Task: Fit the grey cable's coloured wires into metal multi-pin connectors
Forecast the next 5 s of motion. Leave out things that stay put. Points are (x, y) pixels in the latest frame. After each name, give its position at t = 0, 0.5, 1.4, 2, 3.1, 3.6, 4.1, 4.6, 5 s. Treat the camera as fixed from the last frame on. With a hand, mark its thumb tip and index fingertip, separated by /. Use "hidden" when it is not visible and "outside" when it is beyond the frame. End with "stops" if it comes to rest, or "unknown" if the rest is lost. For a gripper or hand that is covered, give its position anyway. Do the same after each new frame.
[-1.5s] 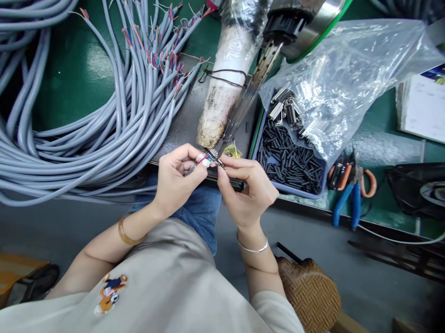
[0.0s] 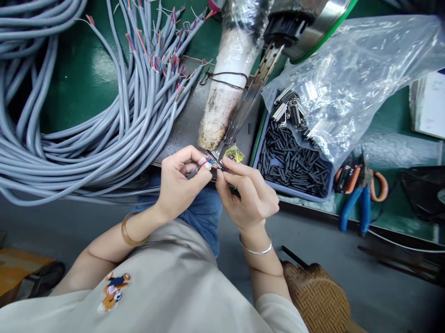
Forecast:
thin solder wire: (236, 152) (256, 151) (237, 146) (239, 146) (257, 148) (241, 145) stops
right hand: (217, 171)/(218, 178) (268, 192)/(296, 184) (223, 171)/(224, 177) (223, 172)/(224, 178) (270, 191)/(282, 182) (224, 176)/(225, 182) (223, 172)/(224, 178) (225, 174)/(226, 180) (221, 176)/(223, 182)

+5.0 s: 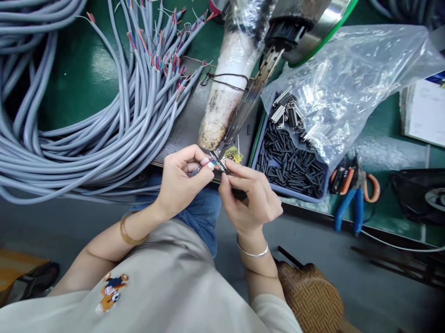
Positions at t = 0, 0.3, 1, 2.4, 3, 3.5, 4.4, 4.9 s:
grey cable with coloured wires: (198, 169) (199, 169) (199, 166) (199, 167) (201, 168) (199, 194) (209, 197) (204, 187)
metal multi-pin connector: (219, 162) (219, 163) (218, 160) (218, 160) (216, 162) (232, 187) (230, 193) (228, 188)
thin solder wire: (238, 147) (243, 151) (239, 145) (238, 147) (236, 149) (256, 149) (255, 158) (266, 156)
left hand: (215, 169)/(208, 171) (218, 172)/(207, 173) (215, 169)/(207, 170) (217, 169)/(205, 171) (216, 169)/(204, 171) (219, 197)/(218, 192) (211, 204)/(220, 207) (220, 197)/(215, 195)
right hand: (220, 175)/(223, 182) (224, 175)/(225, 181) (223, 173)/(222, 180) (220, 171)/(221, 179) (218, 174)/(219, 183) (228, 189)/(233, 199) (235, 195)/(239, 203) (271, 195)/(267, 190)

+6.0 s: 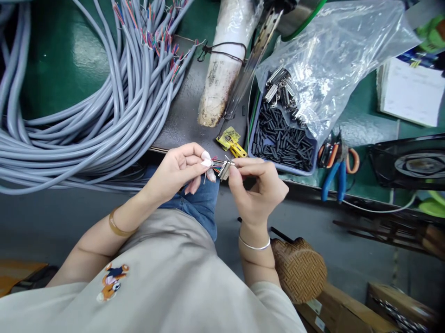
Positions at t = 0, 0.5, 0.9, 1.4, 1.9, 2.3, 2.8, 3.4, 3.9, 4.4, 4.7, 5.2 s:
grey cable with coloured wires: (204, 164) (205, 165) (201, 162) (198, 168) (202, 149) (196, 151) (195, 149) (196, 149) (196, 153) (199, 174) (181, 194) (197, 192)
metal multi-pin connector: (225, 169) (228, 164) (220, 153) (216, 153) (219, 143) (220, 139) (221, 136) (221, 136) (219, 140) (231, 161) (221, 170) (224, 174)
thin solder wire: (248, 125) (247, 126) (248, 121) (247, 124) (250, 116) (248, 113) hidden hidden hidden (249, 123) (243, 139) (260, 156)
left hand: (220, 164)/(206, 163) (219, 165)/(206, 165) (215, 169)/(209, 163) (205, 174)/(200, 171) (221, 151)/(205, 155) (218, 142)/(205, 149) (217, 138)/(206, 147) (217, 142)/(208, 151) (214, 150)/(207, 155) (210, 177)/(209, 171) (201, 186)/(197, 183) (200, 192)/(203, 187)
right hand: (229, 168)/(233, 176) (232, 165)/(236, 174) (229, 161)/(230, 169) (224, 168)/(225, 173) (225, 160)/(225, 166) (225, 153)/(225, 156) (223, 150)/(225, 153) (220, 148)/(224, 151) (225, 154)/(227, 158) (234, 168)/(237, 173) (237, 175)/(236, 177) (251, 178)/(243, 182)

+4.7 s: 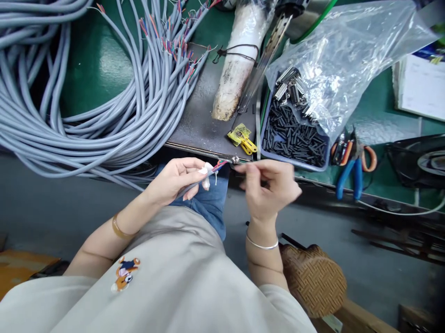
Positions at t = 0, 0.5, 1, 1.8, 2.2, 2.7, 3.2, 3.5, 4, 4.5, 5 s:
grey cable with coloured wires: (196, 182) (211, 182) (211, 203) (219, 165) (216, 162) (219, 170) (227, 173) (228, 169) (215, 163) (212, 152) (213, 144)
metal multi-pin connector: (235, 160) (237, 165) (238, 209) (236, 149) (234, 145) (241, 153) (237, 167) (236, 159) (235, 153) (230, 139) (234, 133)
thin solder wire: (257, 130) (273, 143) hidden hidden (263, 120) (263, 120) (258, 123) (256, 124) (260, 132) (252, 119) (252, 116)
small black sleeve: hidden hidden (285, 129) (326, 134) (241, 168) (230, 170) (237, 186) (235, 178) hidden hidden hidden
left hand: (216, 173)/(211, 174) (214, 182)/(217, 178) (223, 211)/(216, 213) (233, 170)/(222, 170) (233, 163)/(220, 167) (235, 173)/(221, 166) (229, 182)/(234, 184) (227, 177)/(229, 180) (220, 159)/(221, 168) (220, 147)/(222, 154) (223, 135)/(224, 144)
right hand: (249, 167)/(249, 168) (265, 167)/(256, 173) (281, 130)/(283, 134) (328, 135)/(323, 135) (245, 166)/(241, 169) (234, 168)/(231, 171) (243, 162)/(236, 159) (238, 165)/(230, 155) (282, 163)/(297, 145) (234, 153)/(233, 160) (236, 148)/(238, 151)

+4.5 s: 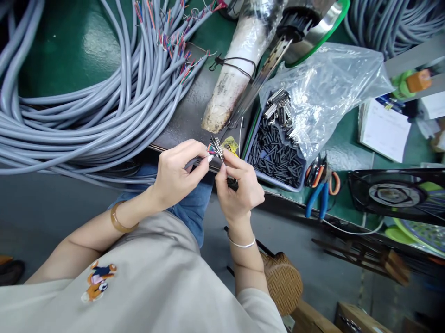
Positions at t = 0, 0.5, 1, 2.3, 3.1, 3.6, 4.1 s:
grey cable with coloured wires: (197, 162) (199, 153) (200, 152) (206, 145) (201, 157) (194, 175) (184, 183)
metal multi-pin connector: (218, 150) (222, 145) (221, 145) (221, 137) (218, 149) (215, 173) (208, 173)
thin solder wire: (241, 134) (241, 130) (243, 128) (242, 129) (243, 135) (248, 141) hidden
left hand: (206, 157)/(207, 165) (210, 146)/(211, 155) (210, 146)/(210, 156) (211, 144)/(213, 154) (207, 157)/(214, 156) (203, 172)/(207, 177) (200, 180)/(202, 178)
right hand: (220, 165)/(218, 173) (223, 160)/(224, 164) (221, 158)/(222, 164) (219, 150)/(222, 150) (218, 165)/(219, 167) (245, 179)/(251, 177) (249, 188)/(254, 180)

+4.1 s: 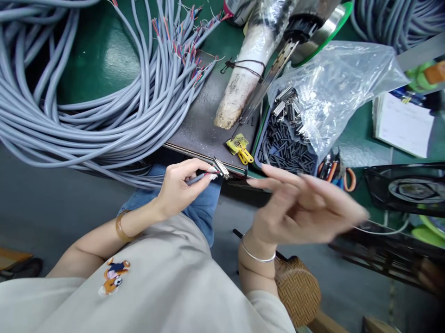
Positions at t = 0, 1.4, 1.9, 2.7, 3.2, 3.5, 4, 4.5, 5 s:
grey cable with coloured wires: (197, 178) (208, 153) hidden hidden hidden hidden hidden hidden hidden
metal multi-pin connector: (221, 168) (231, 144) hidden hidden hidden hidden hidden hidden hidden
thin solder wire: hidden (257, 127) (265, 138) (284, 164) (259, 131) (251, 133) (249, 136) (244, 140) (243, 143)
left hand: (213, 175)/(215, 173) (223, 151)/(225, 151) (212, 190)/(210, 189) (232, 190)/(217, 186) (218, 181)/(205, 174) (229, 183)/(213, 174) (230, 169)/(225, 174) (230, 175)/(223, 172) (222, 175)/(221, 171)
right hand: (262, 179)/(268, 171) (235, 160)/(237, 164) unknown

